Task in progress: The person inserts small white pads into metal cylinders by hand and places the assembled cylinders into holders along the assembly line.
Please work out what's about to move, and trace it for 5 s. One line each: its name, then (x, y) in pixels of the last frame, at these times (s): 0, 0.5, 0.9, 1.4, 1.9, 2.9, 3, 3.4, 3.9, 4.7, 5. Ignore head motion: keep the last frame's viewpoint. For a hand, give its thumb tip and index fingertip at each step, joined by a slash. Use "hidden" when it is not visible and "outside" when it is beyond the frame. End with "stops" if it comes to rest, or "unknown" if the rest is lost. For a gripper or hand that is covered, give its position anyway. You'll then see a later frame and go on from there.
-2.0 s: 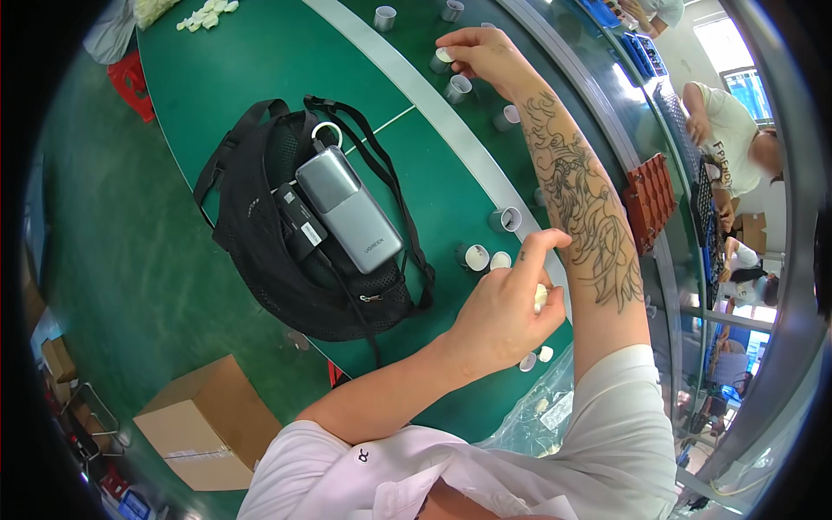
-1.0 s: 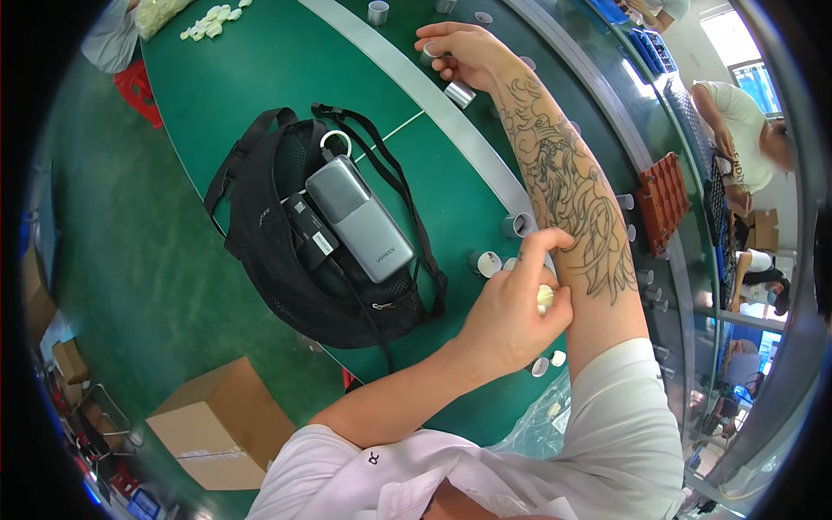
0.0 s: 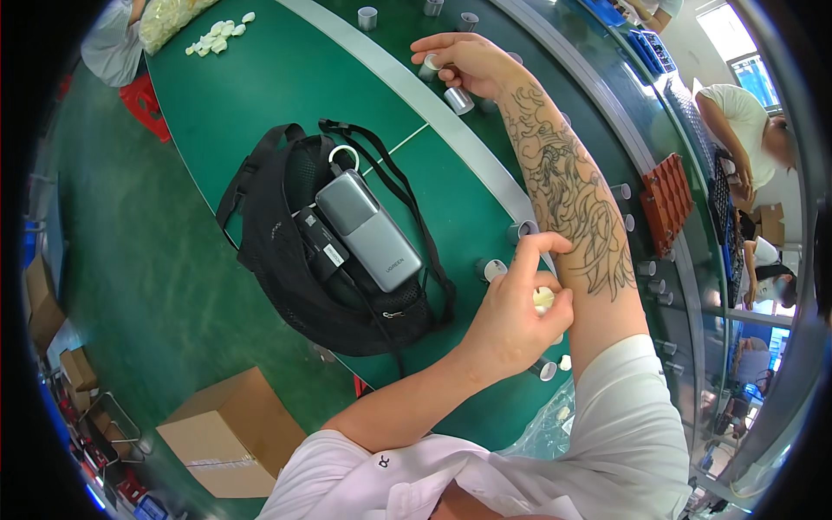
bunch of white pads: (543, 299) (536, 295) (538, 294) (519, 323) (544, 349) (544, 343) (543, 340) (533, 338) (529, 338) (527, 332) (517, 327)
silver metal cylinder: (429, 68) (420, 66) (430, 43) (573, 266) (581, 293) (576, 290) (575, 288) (577, 292) (569, 287) (578, 297) (566, 288)
small white pad: (432, 61) (422, 62) (434, 38) (582, 273) (589, 291) (598, 318) (602, 315) (597, 318) (593, 324) (604, 321) (591, 310)
left hand: (568, 299)/(562, 248) (561, 296)/(555, 246) (557, 279)/(554, 239) (526, 246)/(569, 252) (569, 294)/(595, 277) (570, 290)/(588, 282) (565, 284)/(585, 279) (557, 274)/(586, 286) (550, 267)/(593, 291) (545, 256)/(572, 305) (536, 249)/(540, 317)
right hand: (430, 58)/(415, 49) (418, 64)/(402, 53) (429, 39)/(415, 27) (590, 273)/(568, 226) (596, 331)/(606, 319) (597, 342)/(606, 338) (597, 337)/(608, 334) (602, 324)/(617, 317) (606, 332)/(614, 319) (620, 307)/(628, 299) (601, 305)/(602, 296)

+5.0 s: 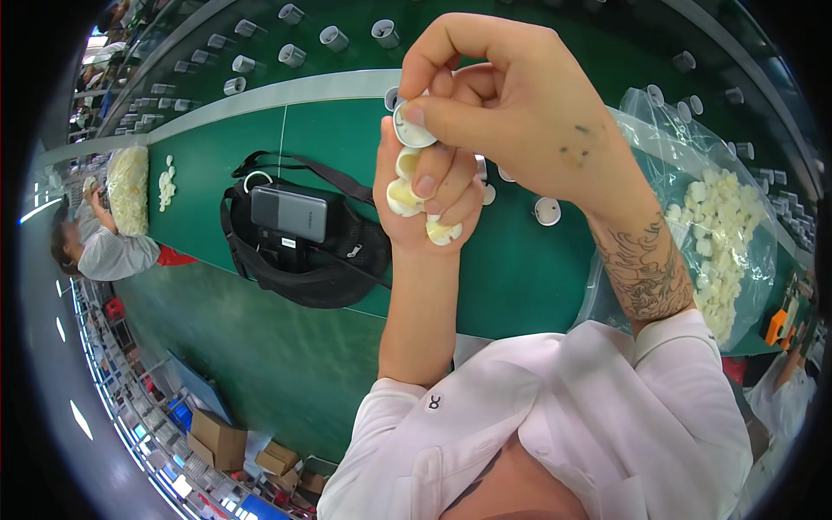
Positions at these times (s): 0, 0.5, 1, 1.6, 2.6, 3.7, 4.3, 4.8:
bunch of white pads: (415, 196) (420, 195) (425, 193) (439, 189) (463, 161) (474, 168) (482, 169) (482, 171)
silver metal cylinder: (415, 122) (421, 123) (432, 122) (452, 116) (528, 25) hidden hidden hidden
small white pad: (415, 126) (420, 127) (432, 125) (452, 118) (529, 18) hidden hidden hidden
small white pad: hidden hidden hidden hidden hidden (479, 70) (442, 24) (430, 24)
left hand: (378, 116)/(413, 172) (377, 123)/(424, 138) (380, 117)/(430, 137) (408, 115)/(460, 155) (436, 114)/(471, 90) (439, 108)/(446, 94) (451, 113)/(458, 102) (451, 113)/(460, 101)
right hand: (417, 111)/(423, 98) (421, 126)/(421, 108) (427, 124)/(415, 113) (468, 110)/(446, 101) (538, 28)/(535, 7) (489, 64)/(481, 52) (444, 16)/(450, 14) (433, 17)/(439, 15)

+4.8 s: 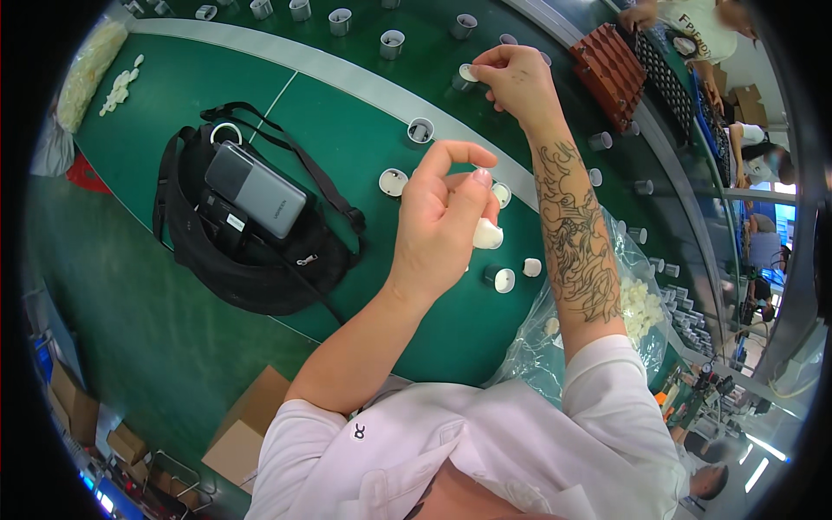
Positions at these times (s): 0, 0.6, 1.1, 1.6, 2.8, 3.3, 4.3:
bunch of white pads: (486, 234) (489, 235) (461, 220) (453, 228) (460, 235) (458, 238) (467, 237)
silver metal cylinder: (463, 78) (452, 69) (448, 67) (461, 155) (453, 165) (465, 168) (476, 175)
small white pad: (468, 71) (458, 64) (454, 61) (502, 182) (532, 202) (536, 198) hidden
left hand: (486, 175)/(492, 166) (489, 176)/(494, 168) (446, 148)/(458, 140) (432, 143)/(490, 145) (437, 150)/(488, 152) (441, 154)/(495, 158) (451, 156)/(494, 154)
right hand: (477, 68)/(479, 69) (465, 62)/(467, 59) (468, 59)/(458, 50) (513, 177)/(512, 156) (518, 191)/(526, 183) (512, 174)/(522, 161) (499, 177)/(490, 166)

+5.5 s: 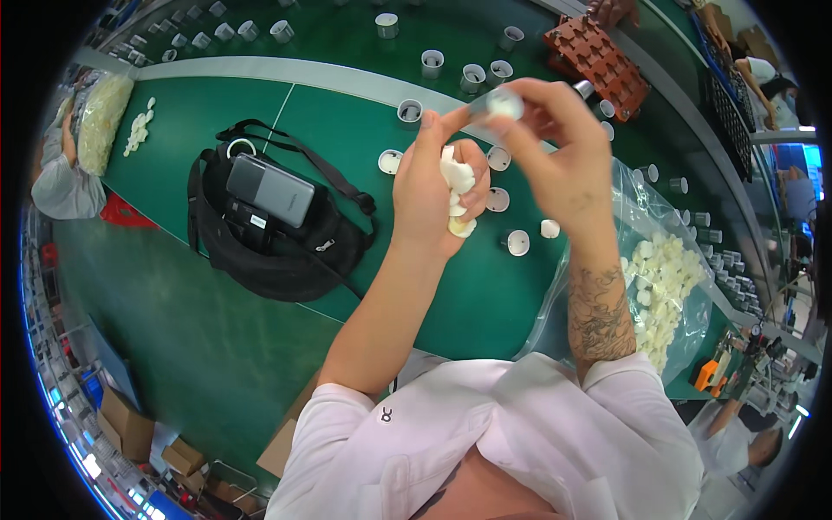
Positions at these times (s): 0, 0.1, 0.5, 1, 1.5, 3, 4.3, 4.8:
bunch of white pads: (458, 186) (452, 181) (459, 180) (472, 194) (476, 207) (482, 168) (484, 172) (471, 196)
silver metal cylinder: (497, 108) (518, 91) (508, 94) (440, 59) stops
silver metal cylinder: (598, 140) (598, 140) (598, 140) (598, 140) (598, 140) (598, 140) (483, 72) (499, 64)
small white pad: (504, 105) (525, 89) (511, 88) (426, 48) stops
small white pad: hidden hidden hidden (482, 172) (511, 157) (506, 84) (464, 78) (476, 67)
left hand: (424, 115)/(478, 118) (423, 116)/(472, 113) (441, 127)/(471, 118) (459, 128)/(477, 128) (487, 137)/(502, 149) (515, 161)/(515, 164) (518, 164)/(516, 165) (473, 132)/(470, 117)
right hand: (505, 123)/(511, 90) (524, 107)/(532, 81) (516, 104)/(517, 82) (490, 191)/(481, 156) (530, 172)/(512, 139) (517, 75)/(512, 72) (462, 78)/(464, 73) (476, 66)/(474, 63)

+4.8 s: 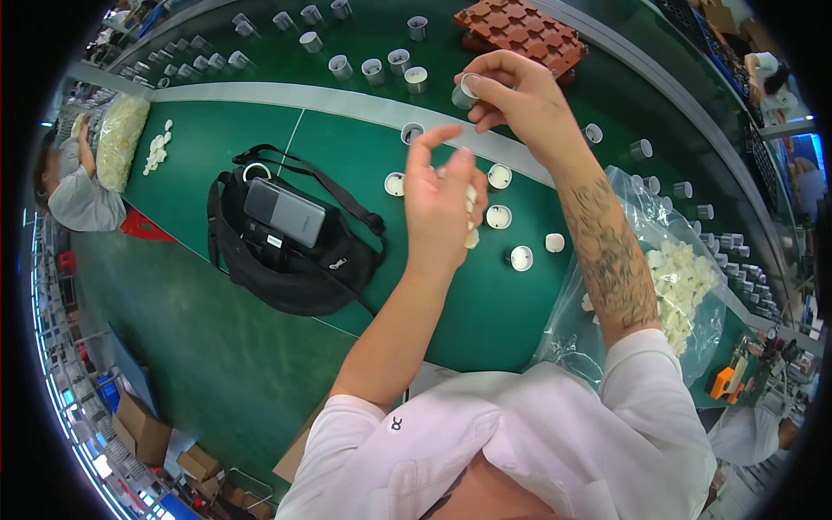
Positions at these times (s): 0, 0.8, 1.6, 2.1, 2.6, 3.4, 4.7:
bunch of white pads: (471, 214) (481, 225) (497, 240) (515, 257) (549, 300) (556, 331) (556, 339)
silver metal cylinder: (464, 94) (564, 188) (592, 230) (588, 242) (619, 281) (617, 310) (605, 310)
small white pad: (471, 86) hidden (560, 214) (589, 240) (602, 273) (584, 298) (580, 303)
left hand: (469, 152)/(467, 137) (478, 158)/(497, 150) (498, 168)/(526, 188) (515, 179)/(543, 223) (543, 216)/(574, 267) (545, 251)/(573, 296) (554, 270)/(574, 302)
right hand: (470, 85)/(469, 82) (533, 185)/(538, 173) (565, 220)/(568, 200) (597, 240)/(597, 227) (608, 268)/(608, 252) (592, 297)/(599, 278) (594, 302)/(589, 298)

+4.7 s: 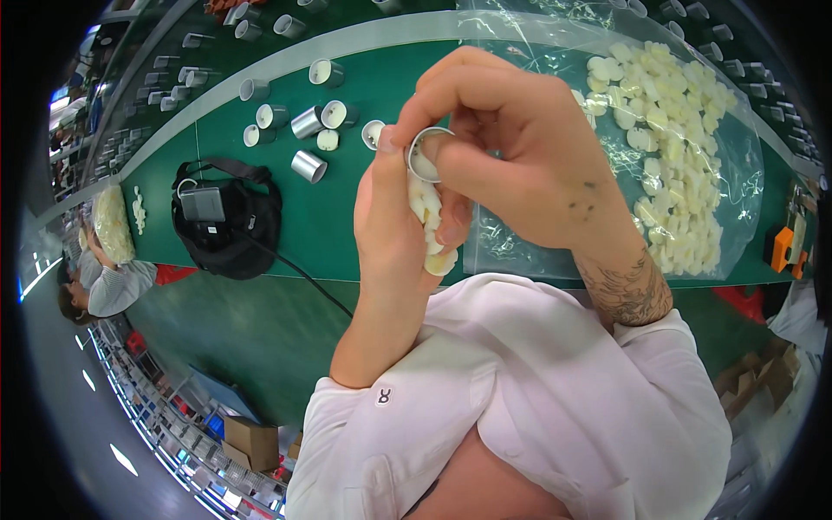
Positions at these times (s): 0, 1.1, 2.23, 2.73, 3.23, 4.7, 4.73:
bunch of white pads: (428, 218) (433, 224) (423, 31) (421, 26) (443, 18) hidden hidden
silver metal cylinder: (429, 153) (445, 170) outside outside outside hidden hidden
small white pad: (428, 159) (448, 179) outside outside outside hidden hidden
small white pad: hidden hidden hidden (462, 41) (455, 5) (319, 6) (319, 5)
left hand: (372, 134)/(443, 160) (376, 125)/(441, 129) (382, 5)/(399, 11) (377, 3)/(393, 8) outside/(435, 9) outside outside
right hand: (447, 149)/(417, 147) (446, 168)/(420, 156) outside (486, 62)/(450, 33) outside outside (313, 1)/outside

